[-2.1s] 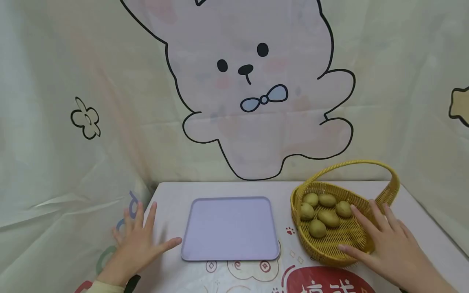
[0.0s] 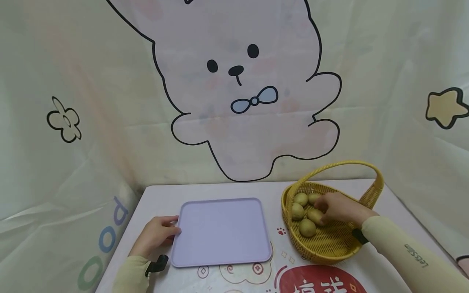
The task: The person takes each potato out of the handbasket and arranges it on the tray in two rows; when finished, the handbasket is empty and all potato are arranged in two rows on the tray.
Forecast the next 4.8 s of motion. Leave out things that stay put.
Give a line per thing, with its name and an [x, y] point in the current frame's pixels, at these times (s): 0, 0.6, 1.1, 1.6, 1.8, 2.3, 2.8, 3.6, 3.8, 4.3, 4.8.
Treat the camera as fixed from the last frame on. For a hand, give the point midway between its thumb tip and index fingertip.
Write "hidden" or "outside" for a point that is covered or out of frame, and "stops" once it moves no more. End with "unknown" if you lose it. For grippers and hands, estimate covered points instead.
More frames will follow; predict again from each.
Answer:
yellow potato: [316, 216] [317, 216] [324, 218] [286, 241] [259, 235] [216, 218] [204, 212] [201, 216] stops
right hand: [322, 216] [323, 219] [328, 221] [288, 243] [262, 236] [219, 219] [205, 212] [202, 215] [202, 216] [202, 215] [222, 228]

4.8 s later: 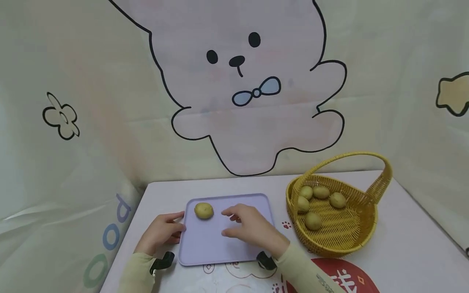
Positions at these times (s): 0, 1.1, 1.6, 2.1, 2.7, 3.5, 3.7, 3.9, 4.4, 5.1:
yellow potato: [303, 204] [303, 204] [303, 204] [302, 208] [302, 207] [321, 220] [309, 225] [291, 228] [250, 220] [232, 209]
right hand: [226, 224] [312, 202] [307, 204] [305, 208] [302, 209] [326, 218] [314, 226] [295, 228] [253, 220] [235, 209]

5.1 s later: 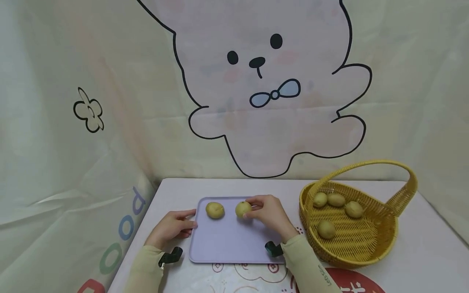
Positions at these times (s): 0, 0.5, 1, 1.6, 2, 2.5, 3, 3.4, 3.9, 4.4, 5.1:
right hand: [248, 211] [246, 211] [245, 210] [243, 211] [244, 210] [245, 206] [278, 234] [331, 228] [329, 200] [323, 200] [316, 204]

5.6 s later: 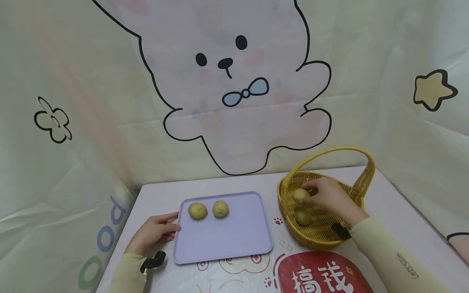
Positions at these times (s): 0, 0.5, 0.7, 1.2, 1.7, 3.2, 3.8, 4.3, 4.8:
yellow potato: [301, 195] [297, 219] [279, 227] [240, 212] [241, 205] stops
right hand: [304, 197] [300, 221] [281, 228] [243, 212] [245, 203] [245, 204] [244, 205] [272, 235] [320, 196]

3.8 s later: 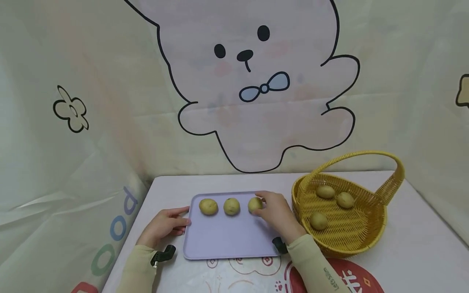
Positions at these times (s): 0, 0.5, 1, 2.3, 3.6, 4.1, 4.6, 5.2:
yellow potato: [345, 200] [345, 200] [345, 200] [343, 204] [333, 213] [275, 231] [221, 228] [213, 234]
right hand: [258, 205] [287, 240] [340, 202] [349, 204] [335, 215] [276, 232] [220, 230] [209, 237]

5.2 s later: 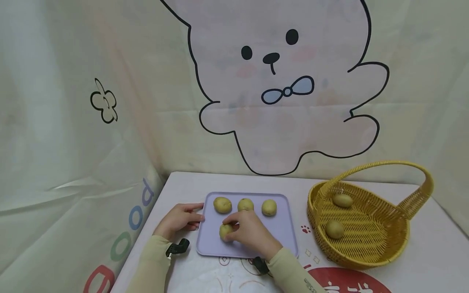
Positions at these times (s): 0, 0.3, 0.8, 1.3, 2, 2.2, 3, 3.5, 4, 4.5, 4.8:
yellow potato: [227, 233] [225, 231] [223, 230] [217, 230] stops
yellow potato: [343, 200] [343, 200] [343, 200] [343, 200] [343, 200] [343, 200] [342, 200] [338, 199] [340, 200] [350, 205] [345, 217]
right hand: [226, 234] [224, 232] [223, 231] [224, 231] [310, 234] [337, 220] [353, 200] [347, 200] [346, 199] [359, 208] [353, 221]

